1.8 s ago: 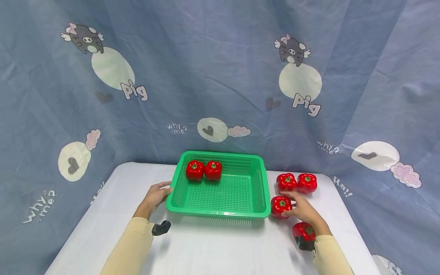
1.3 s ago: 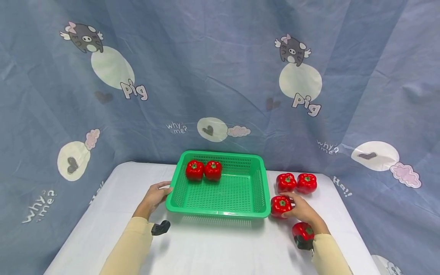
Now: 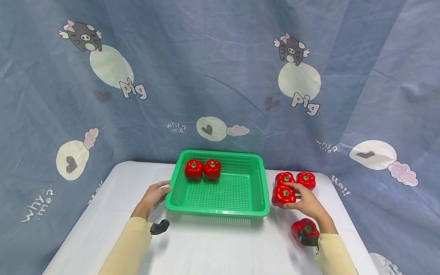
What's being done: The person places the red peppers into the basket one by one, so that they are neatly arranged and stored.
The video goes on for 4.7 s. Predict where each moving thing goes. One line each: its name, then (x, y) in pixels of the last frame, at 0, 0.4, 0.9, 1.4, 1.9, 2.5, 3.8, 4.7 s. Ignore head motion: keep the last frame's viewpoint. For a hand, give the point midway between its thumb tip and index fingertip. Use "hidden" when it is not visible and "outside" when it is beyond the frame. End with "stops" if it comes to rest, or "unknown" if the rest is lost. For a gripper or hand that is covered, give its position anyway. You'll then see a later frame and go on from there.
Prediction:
red bell pepper: (283, 196) (284, 191) (277, 184) (269, 178) (260, 176) (253, 173) (240, 174) (234, 173)
right hand: (277, 193) (278, 188) (271, 182) (263, 176) (255, 173) (247, 171) (235, 170) (228, 169)

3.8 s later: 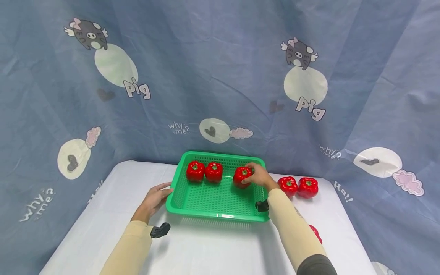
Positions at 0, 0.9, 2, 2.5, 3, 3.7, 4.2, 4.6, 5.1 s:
red bell pepper: (243, 177) (236, 176) (232, 174) stops
right hand: (237, 173) (231, 172) (227, 170) (226, 170) (230, 166) (239, 172) (245, 180) (253, 180) (268, 186)

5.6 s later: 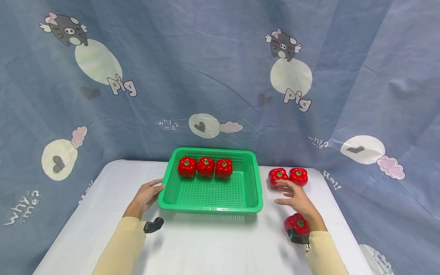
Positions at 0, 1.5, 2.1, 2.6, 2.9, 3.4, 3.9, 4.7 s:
red bell pepper: (297, 226) (297, 227) (297, 227) (297, 227) (297, 226) (298, 225) (294, 219) (288, 204)
right hand: (268, 190) (285, 221) (287, 222) (287, 222) (289, 224) (290, 222) (286, 216) (281, 200)

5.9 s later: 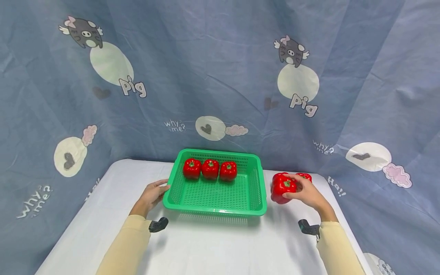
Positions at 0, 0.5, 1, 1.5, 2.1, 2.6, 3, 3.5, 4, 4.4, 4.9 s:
red bell pepper: (284, 189) (277, 183) (267, 179) (257, 178) (249, 176) (241, 175) (231, 173) (221, 175) (212, 178) (207, 182) (199, 182)
right hand: (277, 184) (271, 179) (262, 175) (252, 174) (243, 172) (235, 171) (226, 170) (214, 171) (204, 175) (200, 178) (194, 179)

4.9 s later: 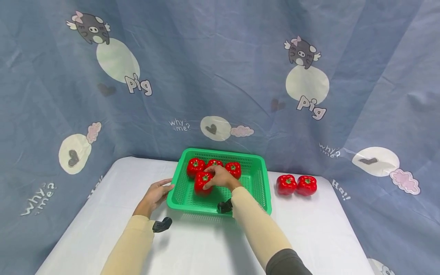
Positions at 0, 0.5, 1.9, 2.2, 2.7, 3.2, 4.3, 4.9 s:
red bell pepper: (203, 183) (197, 184) (191, 186) stops
right hand: (198, 179) (191, 180) (184, 182) (186, 182) (197, 180) (210, 179) (235, 178) (247, 178)

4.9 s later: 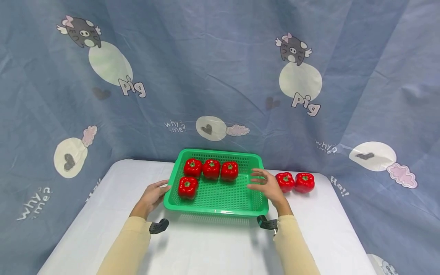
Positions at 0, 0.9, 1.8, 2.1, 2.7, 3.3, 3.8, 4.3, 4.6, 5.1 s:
right hand: (243, 177) (265, 176) (275, 173) (273, 175) (272, 179) (272, 181) (272, 181) (272, 180) (271, 179) (272, 175)

